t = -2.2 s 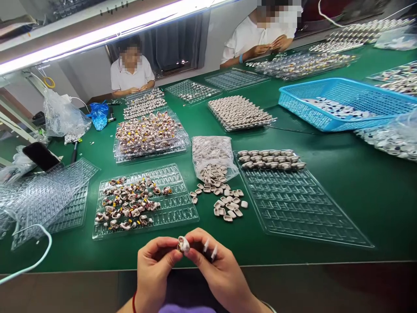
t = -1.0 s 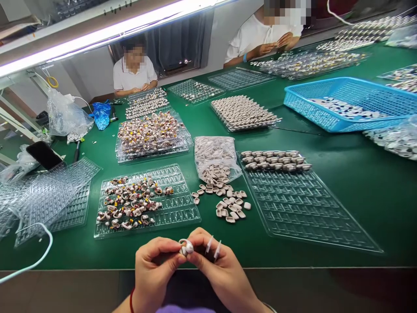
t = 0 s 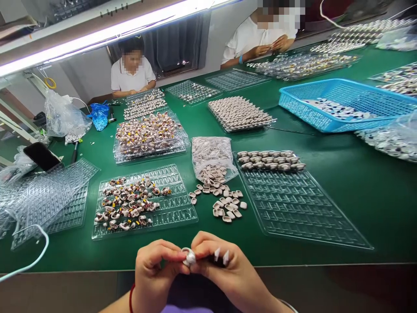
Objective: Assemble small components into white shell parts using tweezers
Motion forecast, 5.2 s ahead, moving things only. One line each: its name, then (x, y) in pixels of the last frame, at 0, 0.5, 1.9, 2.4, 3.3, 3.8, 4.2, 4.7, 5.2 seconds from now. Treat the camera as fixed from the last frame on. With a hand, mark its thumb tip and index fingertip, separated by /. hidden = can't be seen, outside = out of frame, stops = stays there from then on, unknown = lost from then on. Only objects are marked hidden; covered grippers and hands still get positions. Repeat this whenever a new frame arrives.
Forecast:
white ear-hook earbud shell: (189, 257) (200, 273) (190, 272) (191, 276) (190, 286) (190, 295) (193, 302) (194, 308) outside
white-tipped tweezers: (221, 255) (218, 264) (221, 291) (225, 287) (214, 300) (211, 305) (211, 311) outside outside
left hand: (189, 265)/(190, 263) (188, 279)/(192, 261) (189, 263)/(180, 275) (183, 264)/(181, 276) (190, 292)/(190, 289) (190, 296)/(189, 302) (194, 305)/(191, 305) (195, 308)/(195, 312) (191, 308)/outside
right hand: (186, 264)/(190, 272) (194, 273)/(187, 286) (196, 272)/(179, 254) (198, 275)/(183, 261) (195, 286)/(190, 287) (192, 293)/(189, 292) (191, 298)/(195, 302) (197, 302)/(197, 309) (193, 309)/outside

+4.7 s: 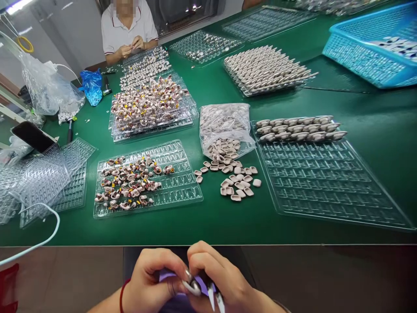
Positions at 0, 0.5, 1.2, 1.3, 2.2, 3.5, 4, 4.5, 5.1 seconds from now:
white ear-hook earbud shell: (192, 285) (194, 295) (193, 290) (194, 294) (190, 282) (191, 286) (192, 288) (187, 282) (189, 286)
white-tipped tweezers: (214, 294) (215, 302) (212, 301) (212, 302) (213, 297) hidden (215, 299) (222, 285) (206, 274)
left hand: (193, 287)/(193, 288) (189, 288)/(198, 304) (187, 286)/(197, 301) (187, 285)/(197, 303) (189, 283)/(191, 286) (190, 287)/(191, 291) (192, 288)/(193, 288) (188, 287)/(183, 279) (190, 289)/(187, 282)
right hand: (195, 279)/(195, 289) (192, 286)/(193, 298) (196, 285)/(192, 294) (195, 287)/(193, 297) (196, 279)/(188, 282) unknown

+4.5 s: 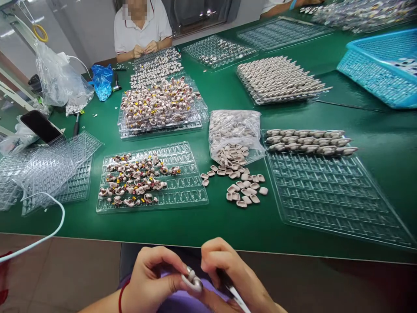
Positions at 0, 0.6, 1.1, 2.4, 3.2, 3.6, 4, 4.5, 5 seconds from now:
white ear-hook earbud shell: (193, 281) (195, 285) (196, 286) (194, 289) (199, 295) (196, 289) (196, 288) (196, 287) (194, 282)
white-tipped tweezers: (229, 287) (214, 275) (212, 272) (210, 270) (214, 268) (209, 263) (209, 266) (207, 269) (208, 264)
left hand: (195, 286)/(189, 277) (196, 288)/(193, 281) (197, 287)/(197, 281) (196, 291)/(194, 283) (201, 293)/(203, 297) (195, 285)/(196, 290) (196, 286)/(197, 287) (195, 285)/(197, 287) (193, 283)/(191, 277)
right hand: (196, 286)/(203, 271) (212, 276)/(204, 280) (214, 268)/(204, 274) (213, 270)/(213, 291) (216, 272)/(217, 294) (218, 260)/(220, 281) (217, 265)/(214, 286) (218, 268)/(214, 287) (218, 264)/(219, 287)

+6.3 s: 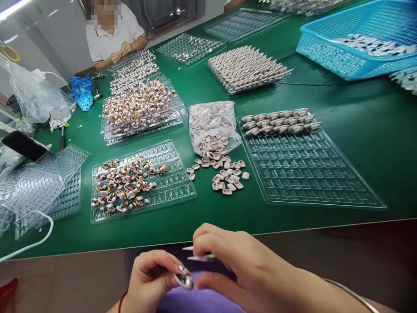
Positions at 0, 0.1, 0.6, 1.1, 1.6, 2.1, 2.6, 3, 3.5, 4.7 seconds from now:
white ear-hook earbud shell: (184, 279) (183, 280) (191, 286) (187, 287) (187, 287) (187, 288) (189, 292) stops
white-tipped tweezers: (202, 254) (213, 267) (214, 291) (213, 288) (196, 272) (191, 271) (193, 274) (192, 275) (192, 276) (202, 274)
left hand: (182, 281)/(178, 275) (182, 280)/(178, 275) (191, 293)/(190, 288) (189, 291)/(185, 289) (188, 293)/(184, 289) (190, 292)/(186, 291) (192, 298)/(188, 295) (191, 297)/(187, 295) (192, 299)/(189, 294) (192, 299)/(188, 299)
right hand: (200, 270)/(200, 267) (201, 274)/(191, 252) (197, 279)/(194, 288) (189, 297)/(191, 286) (203, 271)/(204, 283) (202, 269)/(208, 289) (204, 272)/(205, 284) (210, 275)/(204, 288) (212, 279)/(203, 290) (208, 275)/(215, 295)

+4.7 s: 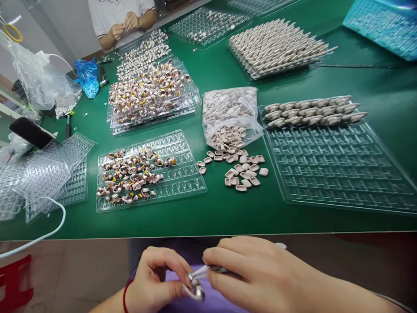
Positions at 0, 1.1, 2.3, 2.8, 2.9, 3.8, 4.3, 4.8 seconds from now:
white ear-hook earbud shell: (195, 290) (194, 289) (188, 278) (187, 277) (187, 277) (186, 277) (187, 279) (189, 280)
white-tipped tweezers: (210, 270) (225, 301) (196, 264) (196, 264) (196, 264) (197, 265) (200, 262) (228, 274)
left hand: (198, 294)/(194, 294) (196, 292)/(188, 283) (189, 280)/(179, 268) (188, 281)/(179, 269) (188, 280)/(179, 267) (188, 280)/(178, 269) (188, 281)/(179, 271) (191, 283)/(174, 262)
right hand: (218, 273)/(223, 291) (204, 284)/(200, 295) (215, 268)/(210, 281) unknown

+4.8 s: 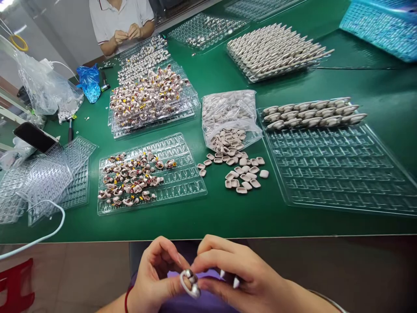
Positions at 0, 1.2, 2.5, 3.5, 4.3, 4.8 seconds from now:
white-tipped tweezers: (229, 277) (203, 274) (198, 270) (197, 266) (198, 267) (236, 283)
right hand: (202, 277)/(193, 278) (210, 273)/(203, 284) (213, 271)/(203, 283) (212, 279)/(201, 276) (213, 277)/(200, 276) (205, 276)/(191, 270)

